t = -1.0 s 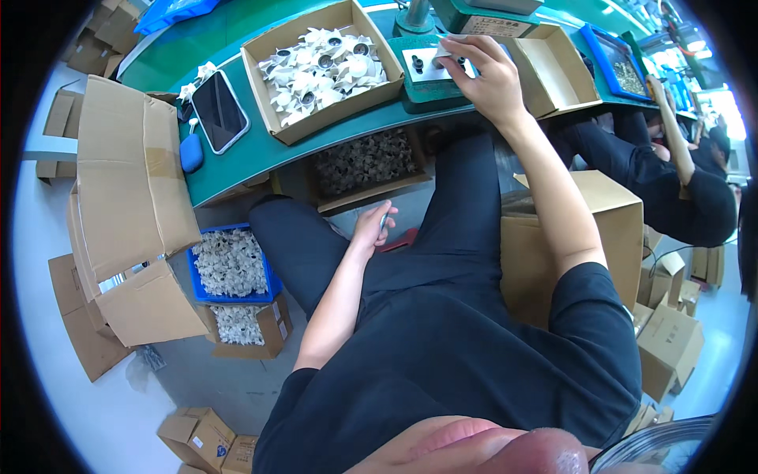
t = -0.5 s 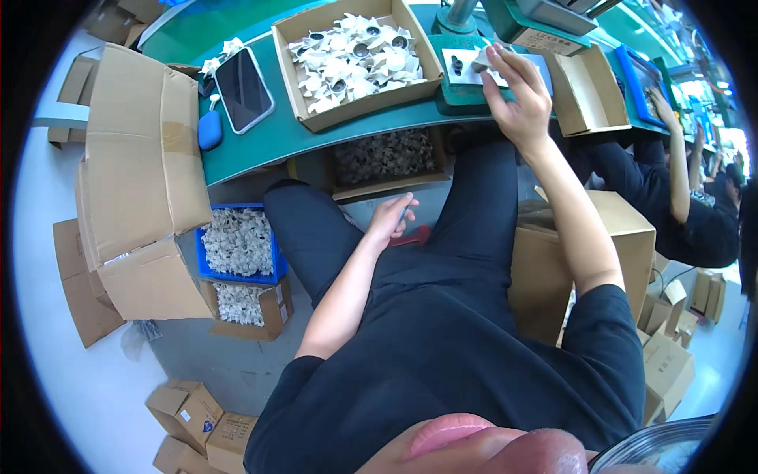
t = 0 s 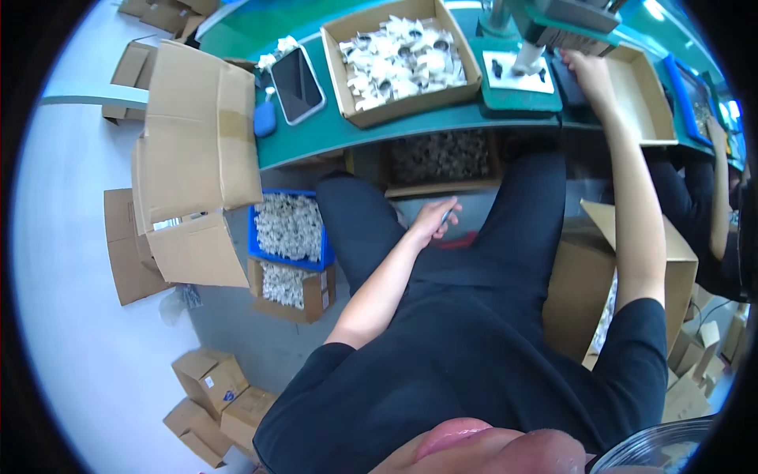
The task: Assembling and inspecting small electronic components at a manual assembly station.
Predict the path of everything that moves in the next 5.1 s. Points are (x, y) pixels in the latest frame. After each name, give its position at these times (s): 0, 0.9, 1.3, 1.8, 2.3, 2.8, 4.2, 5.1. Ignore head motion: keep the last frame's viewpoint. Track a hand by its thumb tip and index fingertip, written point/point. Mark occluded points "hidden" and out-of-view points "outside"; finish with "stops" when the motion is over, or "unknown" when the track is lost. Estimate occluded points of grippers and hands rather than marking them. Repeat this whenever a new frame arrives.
small metal cylinder: (447, 217) (441, 216) (487, 234) (583, 248) hidden hidden (417, 228) (441, 226)
small white plastic part: hidden hidden hidden hidden hidden (633, 119) (551, 64) hidden
left hand: (451, 199)/(457, 210) (448, 196)/(458, 208) (496, 209)/(511, 224) (590, 259)/(595, 269) (632, 436)/(640, 424) (630, 413)/(635, 405) (420, 212)/(436, 215) (448, 210)/(458, 216)
right hand: (565, 50)/(561, 51) (448, 100)/(430, 77) (510, 219)/(499, 201) (545, 80)/(546, 61) (526, 70)/(528, 54) (636, 118)/(637, 109) (558, 50)/(548, 49) (532, 41)/(527, 53)

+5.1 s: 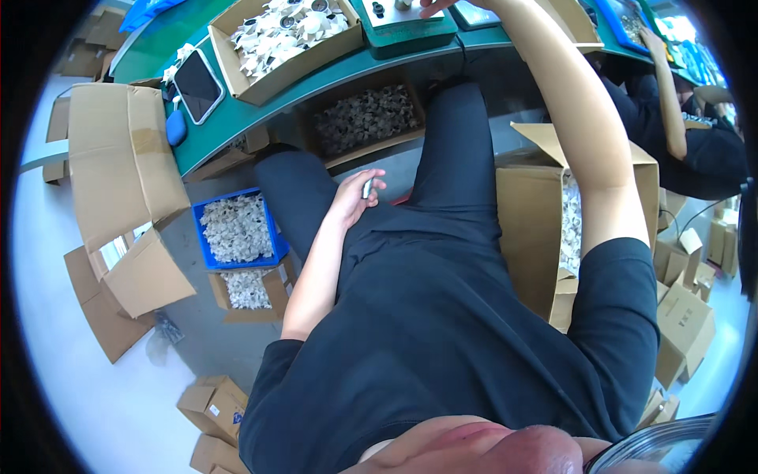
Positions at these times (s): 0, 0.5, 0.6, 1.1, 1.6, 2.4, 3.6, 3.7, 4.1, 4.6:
small metal cylinder: (367, 188) (355, 194) (353, 190) (235, 148) hidden hidden (217, 78) (203, 94) (290, 123) hidden
shallow empty cardboard box: (571, 20) (571, 20) (571, 20) (571, 20) (529, 22) (533, 10) (539, 2) stops
left hand: (369, 171)/(382, 174) (355, 174)/(367, 173) (350, 175)/(363, 173) (229, 137)/(234, 124) (220, 80)/(221, 77) (227, 84)/(223, 78) (217, 75)/(208, 66) (207, 84)/(204, 74) (251, 124)/(291, 110) (205, 93)/(204, 93)
right hand: outside outside outside outside outside (509, 48)/(507, 30) (528, 18)/(528, 11) (512, 23)/(511, 16) (313, 128)/(287, 101) (416, 4)/outside

